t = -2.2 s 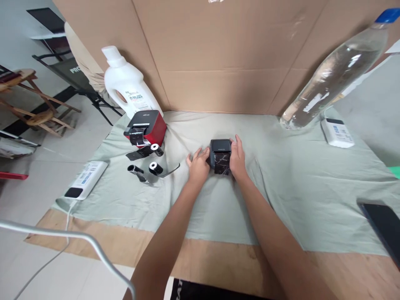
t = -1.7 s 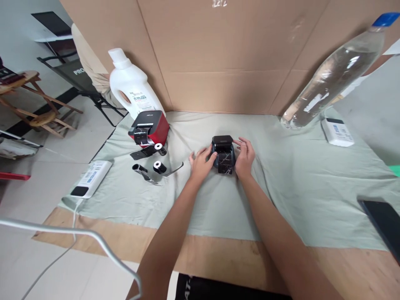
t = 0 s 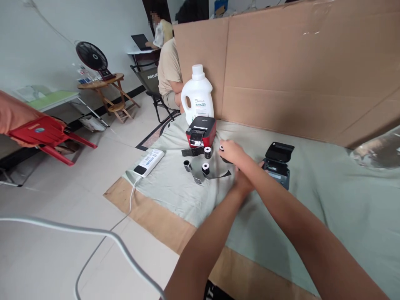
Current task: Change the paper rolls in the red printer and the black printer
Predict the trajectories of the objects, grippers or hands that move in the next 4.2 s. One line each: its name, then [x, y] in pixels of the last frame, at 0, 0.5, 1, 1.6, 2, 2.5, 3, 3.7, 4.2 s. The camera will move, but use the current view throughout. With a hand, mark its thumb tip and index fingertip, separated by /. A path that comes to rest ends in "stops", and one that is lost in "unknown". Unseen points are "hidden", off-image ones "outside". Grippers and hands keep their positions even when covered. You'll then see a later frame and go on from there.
black portable printer: [277, 169] [276, 172] [279, 183] [278, 174] [279, 173] [280, 175] [276, 174] [318, 177] outside
black paper roll with white core: [208, 152] [208, 152] [267, 159] [274, 166] [272, 169] hidden hidden hidden hidden
left hand: [266, 173]/[264, 163] [269, 172]/[264, 163] [264, 172]/[263, 170] [264, 172]/[265, 166] [264, 175]/[268, 165] [270, 186]/[277, 186] [269, 188]/[276, 188] [274, 196]/[269, 192] [274, 192]/[273, 191]
right hand: [222, 150]/[221, 148] [208, 153]/[208, 153] [271, 162]/[269, 151] [277, 164]/[272, 160] [277, 165]/[276, 163] [288, 159]/[283, 159] [275, 170]/[280, 164] [309, 177]/[326, 169] [376, 189]/outside

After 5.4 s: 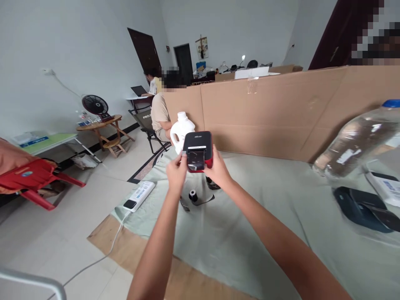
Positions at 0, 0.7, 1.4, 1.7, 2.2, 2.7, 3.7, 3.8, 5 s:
red printer with black lid: [198, 151] [258, 188] [253, 190] stops
left hand: [185, 156]/[187, 154] [242, 192]/[241, 181] [237, 191]/[237, 183] [236, 190]/[236, 183] [236, 190]/[240, 190] stops

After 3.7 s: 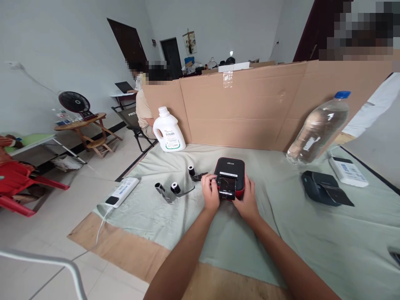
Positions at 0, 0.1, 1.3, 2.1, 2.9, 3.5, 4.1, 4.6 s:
left hand: [212, 179]/[217, 178] [212, 180]/[217, 178] [212, 179]/[217, 179] [213, 179]/[215, 181] [214, 179]/[214, 183] [214, 179]/[215, 180] [213, 178]/[210, 171] [213, 177]/[216, 171]

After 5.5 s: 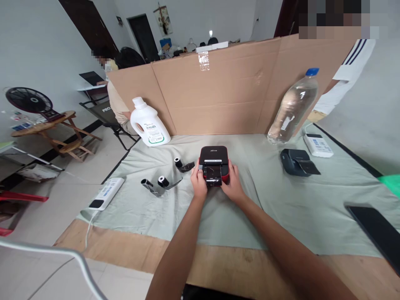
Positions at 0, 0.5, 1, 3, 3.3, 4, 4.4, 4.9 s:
red printer with black lid: [214, 165] [215, 165] [214, 164] [213, 157] [215, 156] [215, 157] [214, 163] [216, 162]
black paper roll with white core: [162, 181] [162, 181] [162, 181] [162, 181] [162, 181] [172, 172] [202, 152] [212, 155]
black paper roll with white core: hidden hidden [214, 171] [157, 157] [158, 158] [160, 161] stops
left hand: [199, 168]/[201, 159] [200, 169]/[201, 160] [200, 169]/[201, 160] [202, 165]/[208, 160] [207, 165]/[208, 160] [204, 167]/[207, 162] [201, 165]/[199, 160] [199, 166]/[205, 162]
right hand: [220, 178]/[229, 157] [220, 179]/[228, 158] [221, 178]/[227, 159] [156, 156]/[155, 154] [149, 160]/[149, 158] [176, 173]/[175, 166] [205, 155]/[206, 147] [212, 149]/[206, 148]

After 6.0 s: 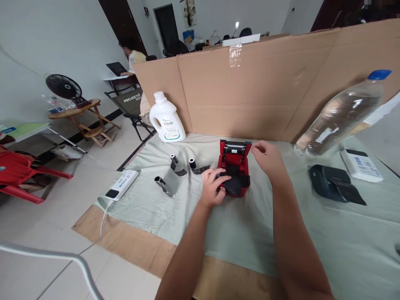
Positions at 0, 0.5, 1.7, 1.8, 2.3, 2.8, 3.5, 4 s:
red printer with black lid: [234, 170] [234, 171] [232, 175] [233, 175] [233, 173] [232, 175] [192, 134] [173, 137]
left hand: [224, 187]/[230, 179] [224, 189]/[235, 185] [222, 186]/[219, 167] [222, 186]/[216, 166] [221, 185]/[217, 167] [220, 186]/[212, 166] [182, 140]/[182, 129] [164, 142]/[167, 136]
right hand: [253, 150]/[249, 151] [248, 146]/[245, 145] [245, 170]/[245, 160] [246, 169]/[245, 162] [245, 171]/[245, 162] [249, 172]/[246, 164] [195, 150]/[205, 128] [178, 148]/[181, 133]

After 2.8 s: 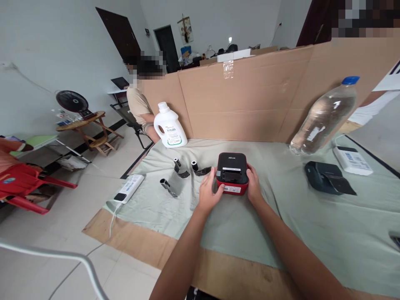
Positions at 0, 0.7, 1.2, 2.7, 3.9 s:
red printer with black lid: [233, 173] [196, 138] [177, 142] [175, 152] [175, 152]
black paper roll with white core: [194, 166] [194, 166] [194, 166] [194, 166] [194, 184]
thin black paper roll: [164, 183] [164, 183] [164, 183] [164, 183] [157, 193]
black paper roll with white core: [177, 163] [177, 163] [177, 163] [169, 169] [178, 191]
left hand: [222, 184]/[213, 166] [185, 143]/[185, 133] [169, 147]/[170, 141] [170, 164]/[169, 164] [158, 194]/[158, 186]
right hand: [248, 170]/[245, 164] [197, 152]/[205, 131] [181, 151]/[183, 138] [192, 164]/[196, 161] [196, 185]/[189, 187]

